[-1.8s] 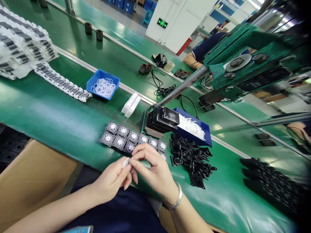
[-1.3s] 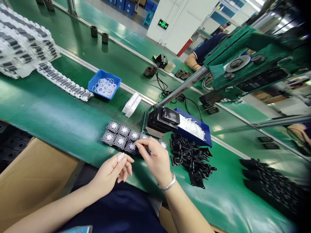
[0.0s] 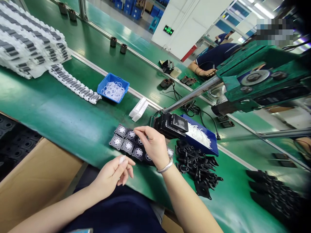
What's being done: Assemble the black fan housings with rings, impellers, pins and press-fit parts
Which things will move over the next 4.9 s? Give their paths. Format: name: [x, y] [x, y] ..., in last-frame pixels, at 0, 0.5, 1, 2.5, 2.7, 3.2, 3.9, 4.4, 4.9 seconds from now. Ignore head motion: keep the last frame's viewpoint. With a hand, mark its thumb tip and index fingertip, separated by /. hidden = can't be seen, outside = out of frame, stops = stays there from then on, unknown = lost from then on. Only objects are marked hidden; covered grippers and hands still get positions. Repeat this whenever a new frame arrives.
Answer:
bunch of small white pins: [122, 159] [124, 162] [121, 160] [110, 152] [109, 149] [116, 158] [108, 153] [109, 152] [112, 155]
left hand: [129, 159]/[134, 167] [130, 162]/[131, 176] [128, 160]/[133, 167] [115, 152]/[121, 158] [113, 149]/[119, 154] [119, 159]/[119, 172] [114, 153]/[121, 160] [115, 153]/[120, 160] [118, 155]/[121, 167]
right hand: [136, 131]/[134, 132] [127, 162]/[126, 162] [135, 144]/[133, 143] [147, 139]/[147, 139] [140, 142]/[139, 143] [121, 161]/[118, 157] [132, 127]/[131, 127] [123, 126]/[125, 127] [114, 151]/[113, 145]

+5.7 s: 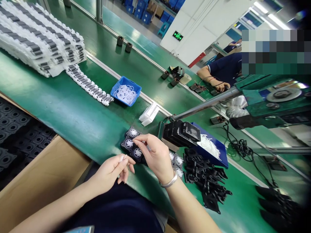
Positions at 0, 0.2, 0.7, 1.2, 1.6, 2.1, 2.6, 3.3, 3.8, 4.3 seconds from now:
bunch of small white pins: [123, 158] [124, 158] [128, 158] [141, 172] [187, 205] hidden hidden hidden hidden hidden
batch of black fan housings with white impellers: [138, 148] [138, 148] [138, 148] [138, 148] [138, 148] [138, 148] [138, 148] [149, 149] [136, 140] [132, 139]
black fan housing with white impeller: [179, 173] [179, 173] [179, 173] [179, 173] [179, 173] [179, 173] [179, 173] [170, 167] [173, 164] [167, 165]
black fan housing with white impeller: [179, 161] [179, 161] [179, 161] [179, 161] [179, 161] [179, 161] [179, 161] [170, 155] [161, 146] [161, 146]
black fan housing with white impeller: [170, 167] [170, 167] [170, 167] [170, 167] [170, 167] [170, 167] [170, 167] [162, 162] [152, 155] [152, 155]
left hand: [129, 158]/[134, 166] [130, 158]/[135, 167] [133, 158]/[139, 162] [151, 174]/[149, 184] [202, 222]/[188, 226] [208, 228]/[193, 219] [147, 156]/[143, 130] [134, 153]/[143, 129] [131, 149]/[144, 123] [163, 168]/[175, 158]
right hand: [136, 141]/[133, 142] [132, 143]/[137, 144] [161, 144]/[162, 149] [167, 181]/[163, 169] [191, 214]/[177, 204] [219, 131]/[216, 135] [219, 154]/[216, 144] [159, 171]/[174, 146] [190, 171]/[194, 157] [192, 191]/[192, 185]

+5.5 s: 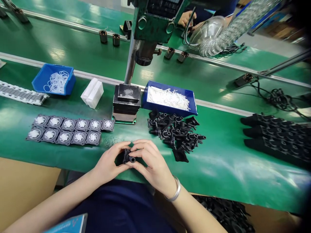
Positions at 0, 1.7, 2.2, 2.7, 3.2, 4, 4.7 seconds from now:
black fan housing with white impeller: [125, 158] [122, 89] [125, 84] [154, 142] [252, 159] [291, 172] [291, 172]
black fan housing with white impeller: [108, 125] [108, 125] [108, 125] [107, 124] [106, 123] [107, 124] [127, 152]
black plastic cover with nozzle: [131, 158] [124, 81] [129, 76] [157, 137] [260, 157] [299, 169] [299, 169]
black plastic cover with nozzle: hidden hidden hidden hidden hidden [201, 137] [141, 155]
left hand: [131, 164]/[129, 144] [136, 89]/[130, 76] [136, 86]/[129, 73] [151, 139]/[153, 129] [126, 129]/[123, 114] [111, 127]/[116, 123] [131, 161]/[129, 141]

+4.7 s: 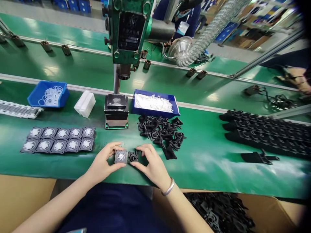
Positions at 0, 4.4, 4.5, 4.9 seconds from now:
black fan housing with white impeller: [121, 157] [117, 99] [120, 105] [184, 143]
black plastic cover with nozzle: [133, 157] [118, 92] [124, 101] [192, 141]
left hand: [124, 163]/[120, 144] [124, 101]/[119, 90] [128, 110]/[125, 98] [159, 154]/[169, 143]

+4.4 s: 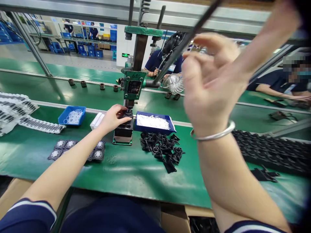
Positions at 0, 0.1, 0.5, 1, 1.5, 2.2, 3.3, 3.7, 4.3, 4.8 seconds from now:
black fan housing with white impeller: [124, 119] [127, 123] [181, 154] [265, 174] [270, 162] hidden hidden hidden hidden hidden
black fan housing with white impeller: [98, 155] [98, 155] [98, 155] hidden hidden [99, 155] [126, 168] [126, 168] [122, 137] [125, 117]
black plastic cover with nozzle: [126, 115] [130, 120] [183, 151] [266, 171] [272, 160] hidden hidden hidden hidden hidden
black plastic cover with nozzle: hidden hidden hidden hidden hidden [169, 146] [130, 167] [130, 167] [124, 133] [127, 114]
press lever with red grip: [187, 40] [176, 32] hidden hidden hidden hidden hidden hidden hidden [205, 43]
left hand: [130, 120]/[127, 113] [133, 126]/[130, 118] [158, 162]/[163, 150] [145, 173]/[150, 168] [147, 171]/[151, 169] [98, 159]/[102, 144] [129, 174]/[128, 157] [130, 175]/[130, 158] [127, 141]/[127, 131] [132, 119]/[128, 111]

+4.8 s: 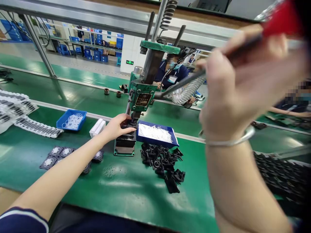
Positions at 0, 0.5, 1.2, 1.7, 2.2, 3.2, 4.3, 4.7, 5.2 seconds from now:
black fan housing with white impeller: [128, 127] [128, 126] [189, 165] [288, 202] outside hidden hidden hidden hidden
black plastic cover with nozzle: [130, 123] [130, 122] [190, 161] [292, 199] outside hidden hidden hidden hidden
black plastic cover with nozzle: hidden hidden hidden hidden hidden [148, 178] [129, 171] stops
press lever with red grip: [224, 60] [233, 84] hidden hidden hidden hidden hidden hidden hidden
left hand: [135, 129]/[132, 120] [135, 129]/[131, 121] [159, 174]/[160, 157] [147, 186]/[151, 176] [149, 188]/[154, 180] [131, 122]/[123, 107] [137, 103]/[136, 102] [118, 138]/[121, 126] [121, 141]/[120, 128]
right hand: [207, 70]/[221, 56] [168, 95]/[183, 68] [189, 166]/[198, 163] [285, 194]/[297, 198] [297, 190]/outside [146, 177]/[144, 173] [125, 172]/[124, 169] stops

